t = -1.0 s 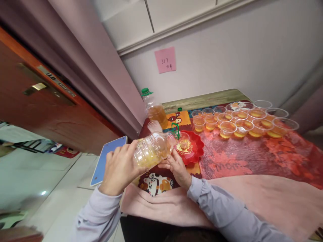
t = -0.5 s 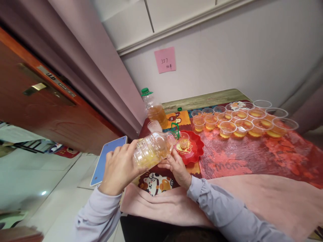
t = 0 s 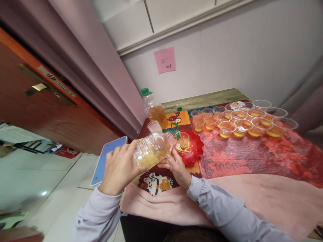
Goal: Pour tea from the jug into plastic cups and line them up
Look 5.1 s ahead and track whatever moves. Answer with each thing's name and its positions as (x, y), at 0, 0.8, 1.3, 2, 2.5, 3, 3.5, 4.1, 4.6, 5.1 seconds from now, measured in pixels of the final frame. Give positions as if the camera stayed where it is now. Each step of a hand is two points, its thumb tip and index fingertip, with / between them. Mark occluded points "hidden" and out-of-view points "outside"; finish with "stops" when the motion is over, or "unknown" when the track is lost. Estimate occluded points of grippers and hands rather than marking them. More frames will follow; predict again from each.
open clear jug with green handle: (153, 149) (153, 149) (153, 149) (136, 151) (139, 149) (138, 148) (138, 148) (138, 148) (140, 148) (140, 150)
clear plastic cup: (184, 141) (184, 141) (184, 141) (184, 141) (179, 145) (182, 140) (209, 128) (211, 130) stops
left hand: (144, 165)/(138, 141) (144, 164)/(138, 141) (145, 164)/(139, 142) (146, 158)/(132, 153) (149, 160)/(134, 154) (151, 160)/(134, 154) stops
right hand: (166, 154)/(165, 146) (166, 154)/(164, 147) (166, 154)/(164, 147) (161, 161)/(160, 164) (173, 145)/(174, 145) (178, 145)/(182, 136) (202, 132)/(208, 124) (207, 132)/(214, 127) (202, 128)/(209, 119) (154, 132)/(152, 130)

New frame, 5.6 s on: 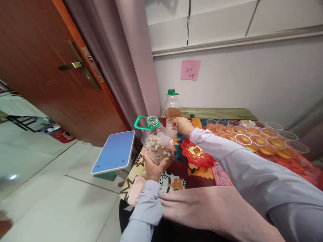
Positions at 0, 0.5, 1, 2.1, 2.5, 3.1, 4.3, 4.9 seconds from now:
clear plastic cup: (171, 125) (197, 138) (201, 145) stops
right hand: (173, 127)/(173, 127) (199, 140)/(198, 141) (202, 147)/(204, 136) (201, 150)/(205, 137) (201, 149)/(207, 137) (203, 149)/(209, 137) (205, 148)/(211, 137) (207, 147)/(213, 136)

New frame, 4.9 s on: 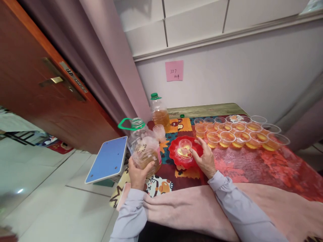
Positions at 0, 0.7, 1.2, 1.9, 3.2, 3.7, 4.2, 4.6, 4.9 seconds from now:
open clear jug with green handle: (144, 146) (153, 158) (154, 154) (154, 152) (154, 151) stops
left hand: (153, 161)/(139, 154) (147, 177)/(135, 158) (144, 172)/(136, 153) (142, 168)/(138, 148) (143, 164)/(140, 145) (143, 164)/(140, 144) (143, 162)/(141, 143) (144, 161)/(141, 143) (142, 163)/(140, 143)
right hand: (191, 149)/(197, 138) (174, 156)/(174, 149) (173, 149)/(171, 147) (173, 148)/(171, 148) (175, 147)/(172, 148) stops

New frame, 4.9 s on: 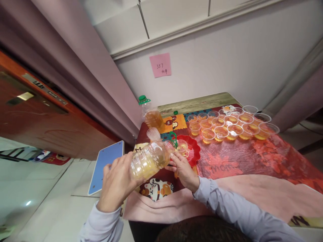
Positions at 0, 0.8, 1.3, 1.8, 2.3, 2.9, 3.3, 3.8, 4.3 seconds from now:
open clear jug with green handle: (151, 159) (150, 159) (150, 159) (150, 159) (150, 159) (150, 159) (150, 160) (151, 158) (141, 158)
left hand: (140, 176)/(135, 154) (140, 175)/(135, 155) (140, 175)/(135, 155) (140, 175)/(134, 155) (140, 175)/(134, 156) (140, 175)/(134, 155) (140, 175)/(134, 156) (143, 176)/(134, 155) (151, 171)/(138, 161)
right hand: (170, 154)/(168, 154) (170, 154)/(168, 155) (169, 153)/(166, 153) (169, 153)/(167, 153) (169, 153)/(167, 152) (170, 153)/(167, 153) (170, 153)/(167, 153) (170, 152)/(167, 152) (185, 130)/(183, 126)

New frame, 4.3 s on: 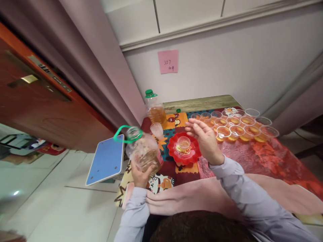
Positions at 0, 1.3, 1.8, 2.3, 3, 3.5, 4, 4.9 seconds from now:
clear plastic cup: (184, 145) (214, 142) (261, 145) (260, 144) (263, 146) stops
clear plastic cup: hidden hidden hidden hidden (157, 131) (158, 130) (159, 117) (183, 145)
right hand: (193, 124)/(189, 121) (207, 144)/(215, 135) (252, 142)/(269, 141) (252, 140)/(278, 135) (158, 132)/(155, 131) (158, 131)/(159, 132) (162, 123)/(162, 123) (187, 149)/(186, 138)

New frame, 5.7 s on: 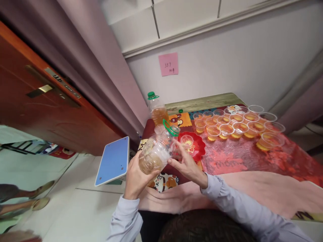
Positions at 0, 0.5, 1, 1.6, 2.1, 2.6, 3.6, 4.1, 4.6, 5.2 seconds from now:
right hand: (167, 160)/(171, 138) (170, 157)/(171, 144) (172, 157)/(170, 148) (174, 154)/(172, 146) (176, 153)/(173, 146) stops

